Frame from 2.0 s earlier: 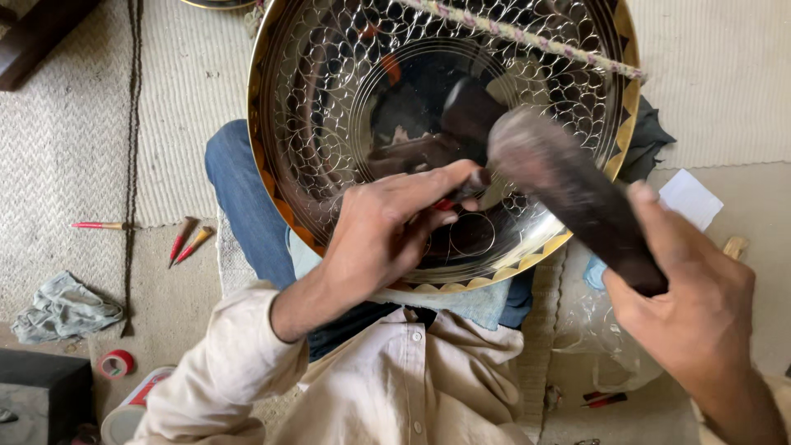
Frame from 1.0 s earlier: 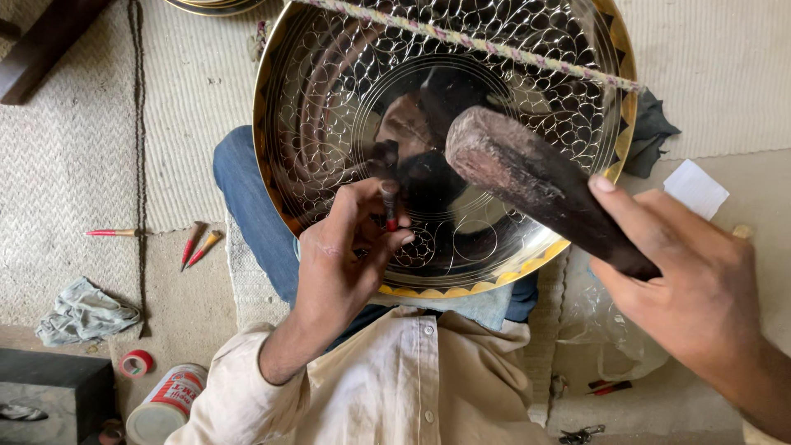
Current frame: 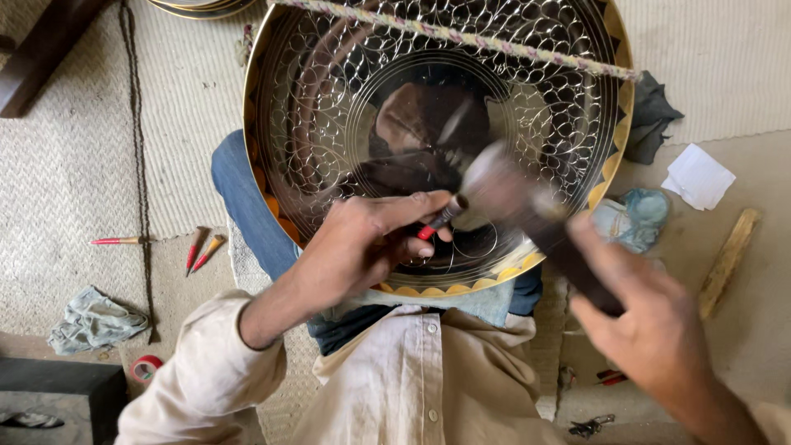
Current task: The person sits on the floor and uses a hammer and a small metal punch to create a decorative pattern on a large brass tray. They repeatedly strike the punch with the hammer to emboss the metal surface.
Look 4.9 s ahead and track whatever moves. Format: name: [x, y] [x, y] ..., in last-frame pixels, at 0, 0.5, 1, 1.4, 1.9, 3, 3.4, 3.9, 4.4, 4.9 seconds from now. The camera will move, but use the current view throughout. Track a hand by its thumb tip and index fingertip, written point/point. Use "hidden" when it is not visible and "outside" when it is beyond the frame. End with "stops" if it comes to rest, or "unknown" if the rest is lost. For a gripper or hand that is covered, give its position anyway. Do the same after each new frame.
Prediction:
dark wooden mallet: [544, 230] [549, 295] [631, 219] [514, 197] [460, 171] [547, 270] [563, 270] [535, 245] [534, 201] [551, 199]
metal punch with red band: [433, 227] [452, 271] [407, 219] [397, 218] [368, 225] [443, 250] [430, 226] [429, 228] [404, 217] [415, 221]
left hand: [398, 242]/[452, 195] [423, 261]/[495, 247] [392, 237]/[418, 183] [397, 229]/[397, 177] [385, 234]/[350, 202] [407, 260]/[473, 222] [395, 242]/[448, 198] [391, 249]/[445, 198] [402, 237]/[410, 187] [393, 240]/[428, 191]
right hand: [577, 296]/[608, 217] [523, 335]/[577, 298] [577, 285]/[644, 218] [576, 234]/[552, 152] [558, 195]/[489, 131] [568, 325]/[596, 251] [552, 324]/[598, 267] [571, 299]/[594, 227] [585, 266]/[562, 179] [593, 267]/[585, 175]

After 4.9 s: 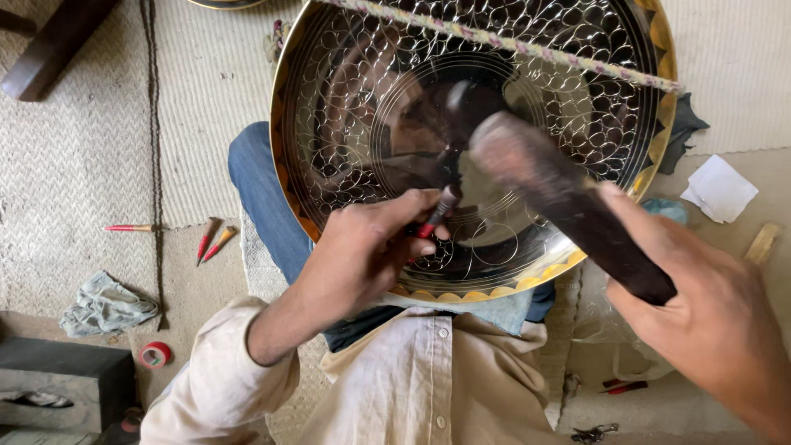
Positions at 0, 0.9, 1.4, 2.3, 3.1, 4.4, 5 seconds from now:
dark wooden mallet: [572, 208] [560, 251] [578, 236] [562, 233] [642, 91] [506, 190] [574, 232]
metal punch with red band: [431, 224] [444, 233] [436, 224] [446, 228] [395, 223] [399, 226] [449, 228]
left hand: [408, 242]/[447, 193] [413, 257]/[463, 214] [426, 244]/[451, 187] [431, 245]/[465, 189] [408, 240]/[388, 200] [416, 235]/[390, 205] [418, 250]/[460, 195]
right hand: [611, 279]/[611, 185] [596, 309]/[621, 225] [580, 291]/[620, 220] [601, 300]/[606, 211] [645, 185]/[667, 45] [601, 237]/[518, 164] [627, 302]/[607, 210]

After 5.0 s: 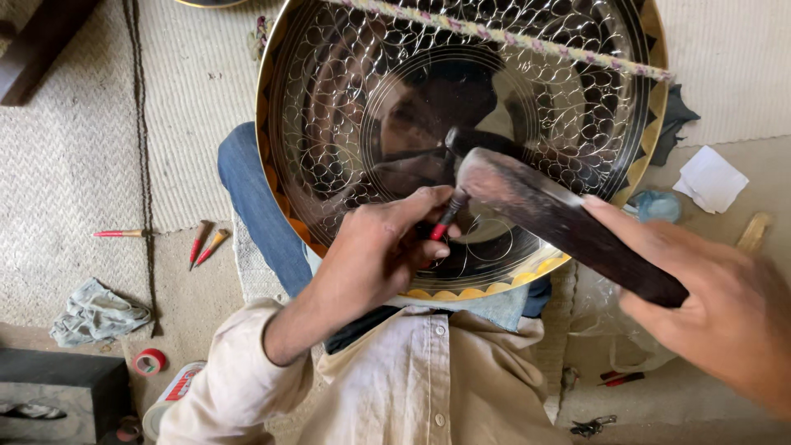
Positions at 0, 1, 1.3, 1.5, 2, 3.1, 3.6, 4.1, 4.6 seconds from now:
dark wooden mallet: [570, 226] [572, 219] [534, 167] [484, 163] [477, 139] [584, 216] [607, 272] [563, 204] [488, 143]
metal punch with red band: [444, 225] [412, 222] [407, 225] [391, 228] [377, 236] [456, 233] [481, 260] [410, 224] [401, 227]
left hand: [413, 247]/[454, 191] [423, 242]/[404, 188] [413, 239]/[396, 188] [406, 239]/[375, 200] [403, 241]/[358, 218] [436, 254]/[472, 198] [442, 274]/[514, 236] [425, 242]/[399, 196] [415, 239]/[386, 210]
right hand: [623, 295]/[603, 204] [602, 279]/[623, 211] [591, 242]/[579, 138] [569, 204]/[512, 128] [587, 184]/[492, 113] [631, 282]/[616, 185] [573, 328]/[609, 278] [611, 262]/[618, 190] [586, 200]/[508, 124]

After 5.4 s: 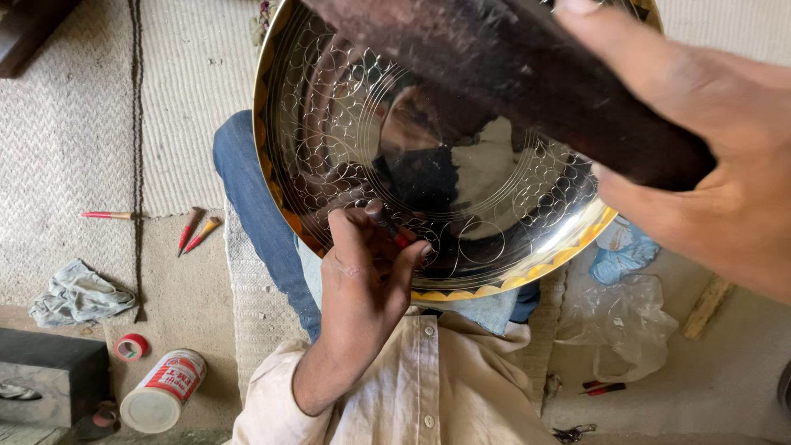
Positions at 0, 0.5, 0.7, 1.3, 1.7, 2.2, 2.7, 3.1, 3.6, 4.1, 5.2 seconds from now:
dark wooden mallet: [525, 68] [548, 183] [582, 190] [593, 304] [689, 376] [660, 348] [662, 321] [691, 266] [747, 289] [629, 245] [621, 305]
metal punch with red band: [397, 235] [434, 228] [458, 234] [496, 275] [497, 291] [495, 293] [479, 235] [475, 241] [465, 231] [491, 250] [509, 284]
left hand: [420, 242]/[378, 224] [441, 248]/[439, 203] [448, 256]/[473, 210] [465, 280]/[529, 276] [455, 290]/[520, 307] [471, 307]/[527, 303] [479, 254]/[506, 218] [471, 258]/[495, 204] [464, 252]/[475, 197] [468, 251]/[519, 217] [460, 279]/[561, 273]
right hand: [601, 159]/[547, 51] [624, 244]/[577, 150] [628, 280]/[616, 176] [563, 352]/[621, 304] [589, 360]/[709, 365] [564, 347]/[620, 334] [555, 301]/[629, 281] [580, 303]/[626, 290] [654, 281]/[733, 244] [617, 312]/[654, 250] [561, 332]/[624, 317]

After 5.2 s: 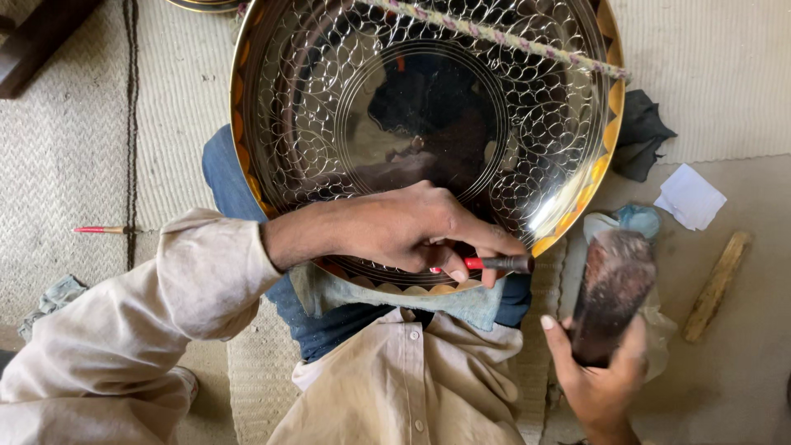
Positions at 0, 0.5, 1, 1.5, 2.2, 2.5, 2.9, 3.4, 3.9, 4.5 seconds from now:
dark wooden mallet: [608, 297] [632, 306] [658, 264] [570, 194] [538, 190] [569, 182] [572, 138] [552, 188] [613, 246] [694, 365]
metal punch with red band: [482, 263] [479, 265] [472, 248] [410, 212] [432, 214] [452, 220] [417, 208] [443, 213] [479, 238] [489, 276]
left hand: [437, 262]/[531, 248] [441, 270]/[523, 255] [435, 257]/[506, 221] [427, 229]/[402, 181] [438, 232]/[437, 183] [431, 237]/[464, 187] [432, 223]/[411, 179] [440, 230]/[454, 182] [454, 249]/[510, 214] [448, 264]/[531, 272]
right hand: [551, 327]/[611, 308] [573, 322]/[638, 298] [577, 306]/[617, 276] [599, 245]/[623, 183] [607, 239]/[565, 152] [602, 256]/[604, 163] [613, 219]/[632, 123] [620, 250]/[585, 169] [597, 308]/[646, 237] [588, 333]/[687, 333]

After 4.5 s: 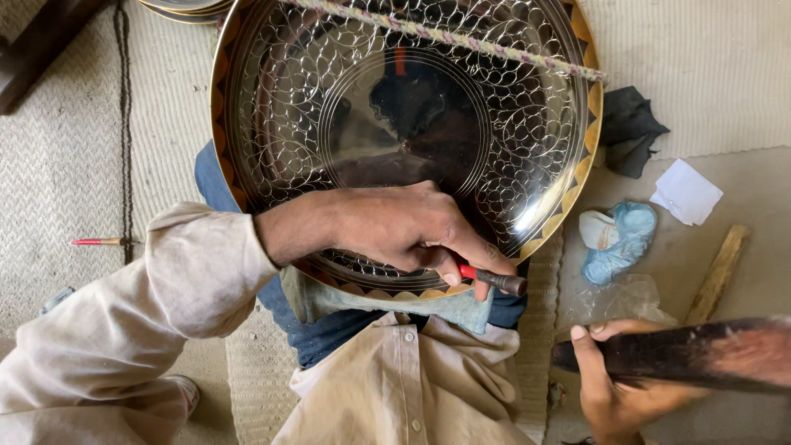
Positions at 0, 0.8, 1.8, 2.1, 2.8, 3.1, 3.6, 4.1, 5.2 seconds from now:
dark wooden mallet: [686, 356] [555, 232] [519, 161] [587, 204] [678, 338] [648, 298] [544, 210] [511, 177] [660, 319]
metal punch with red band: [478, 274] [453, 236] [420, 206] [457, 219] [480, 261] [479, 255] [426, 210] [410, 204] [485, 256]
left hand: [438, 264]/[520, 270] [423, 246]/[475, 203] [426, 219]/[421, 180] [428, 231]/[479, 190] [449, 260]/[520, 261] [440, 259]/[517, 245] [426, 225]/[439, 179] [426, 213]/[411, 178] [460, 257]/[528, 256]
right hand: [581, 327]/[679, 325] [593, 285]/[606, 217] [600, 208]/[573, 115] [608, 269]/[625, 189] [581, 322]/[686, 314] [568, 310]/[654, 291] [591, 255]/[590, 191] [604, 217]/[576, 118] [571, 314]/[662, 307]

